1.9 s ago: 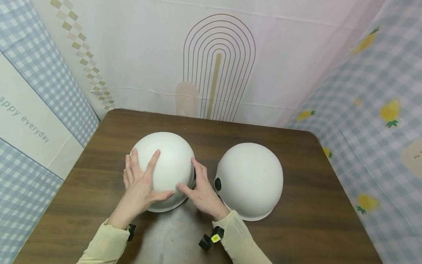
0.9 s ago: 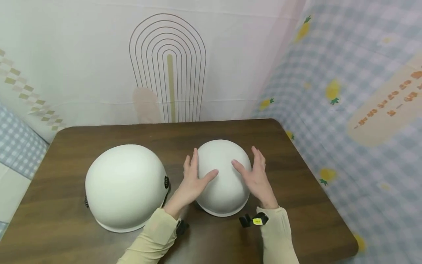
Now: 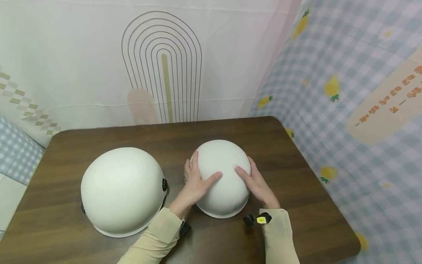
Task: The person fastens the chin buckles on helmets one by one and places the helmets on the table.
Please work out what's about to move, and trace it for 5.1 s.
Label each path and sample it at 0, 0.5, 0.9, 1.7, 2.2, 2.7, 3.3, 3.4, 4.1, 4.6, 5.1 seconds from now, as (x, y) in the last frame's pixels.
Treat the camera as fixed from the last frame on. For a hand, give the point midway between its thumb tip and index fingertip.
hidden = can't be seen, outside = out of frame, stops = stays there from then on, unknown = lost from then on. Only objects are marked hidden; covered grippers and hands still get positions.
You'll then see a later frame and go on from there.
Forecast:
white helmet with chin strap: (221, 178) (225, 178) (229, 177) (228, 176) (225, 175) (225, 174) (224, 176) (223, 176) (223, 175) (226, 176) (227, 177)
left hand: (210, 161) (212, 163) (213, 161) (207, 160) (201, 160) (203, 159) (224, 167) (223, 167) (219, 168) stops

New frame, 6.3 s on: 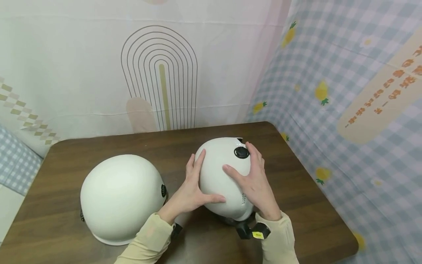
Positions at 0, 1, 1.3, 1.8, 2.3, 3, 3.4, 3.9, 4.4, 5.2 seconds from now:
white helmet with chin strap: (226, 177) (226, 176) (224, 175) (220, 181) (218, 183) (221, 184) (220, 188) (216, 184) (220, 186) (221, 184)
left hand: (215, 173) (214, 176) (212, 174) (203, 173) (193, 176) (206, 176) (205, 182) (199, 177) (212, 168) (208, 162)
right hand: (237, 153) (229, 155) (223, 159) (238, 157) (255, 161) (258, 196) (260, 203) (271, 197) (308, 162) (278, 148)

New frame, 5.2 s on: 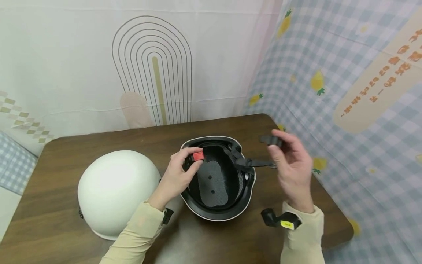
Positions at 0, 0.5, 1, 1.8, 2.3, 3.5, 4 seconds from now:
left hand: (205, 156) (200, 153) (206, 158) (208, 163) (209, 162) (188, 154) (185, 155)
right hand: (274, 140) (228, 152) (216, 158) (214, 161) (211, 162) (202, 198) (194, 194)

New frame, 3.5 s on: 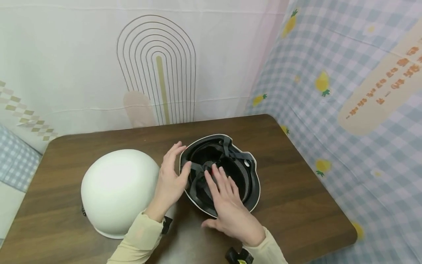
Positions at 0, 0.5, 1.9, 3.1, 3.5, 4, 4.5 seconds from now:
white helmet with chin strap: (220, 177) (219, 176) (204, 175) (209, 173) (213, 173) (221, 174) (220, 175)
left hand: (191, 154) (188, 155) (180, 162) (180, 159) (185, 158) (196, 158) (203, 160)
right hand: (205, 198) (196, 195) (208, 173) (220, 164) (230, 156) (247, 149) (251, 153)

